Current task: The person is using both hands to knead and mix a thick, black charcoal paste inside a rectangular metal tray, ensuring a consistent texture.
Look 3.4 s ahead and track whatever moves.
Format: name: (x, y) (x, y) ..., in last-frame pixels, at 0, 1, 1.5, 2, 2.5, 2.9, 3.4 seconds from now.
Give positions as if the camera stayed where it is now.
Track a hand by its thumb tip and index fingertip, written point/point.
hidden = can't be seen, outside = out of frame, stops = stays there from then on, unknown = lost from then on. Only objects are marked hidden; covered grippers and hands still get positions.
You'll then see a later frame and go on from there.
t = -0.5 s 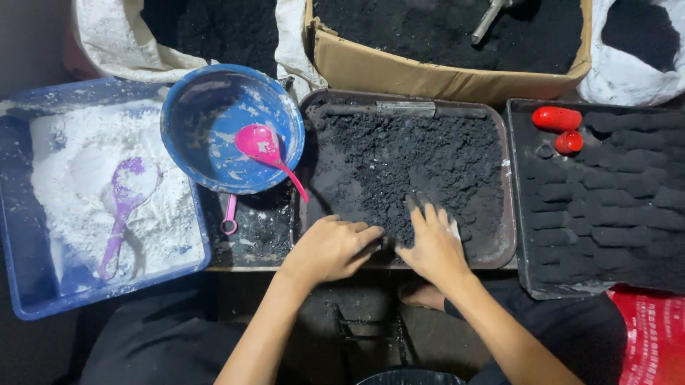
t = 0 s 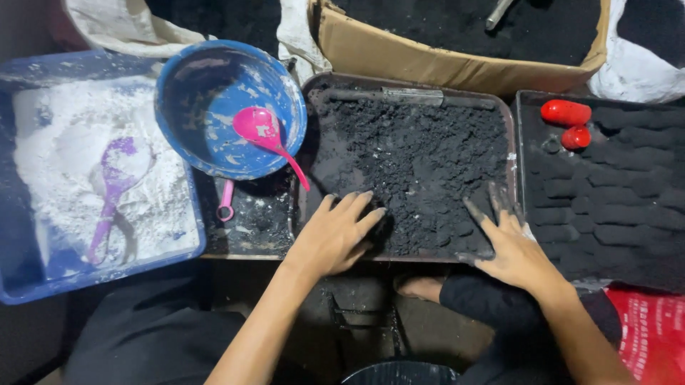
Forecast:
left hand: (366, 249)/(380, 213) (397, 211)/(415, 171) (393, 205)/(395, 197) (396, 197)/(391, 197) (402, 200)/(399, 178) (395, 199)/(401, 170) (387, 197)/(401, 169)
right hand: (469, 266)/(470, 209) (454, 213)/(462, 183) (460, 218)/(460, 198) (428, 226)/(432, 216) (439, 192)/(435, 177) (457, 163)/(449, 168) (453, 154)/(448, 168)

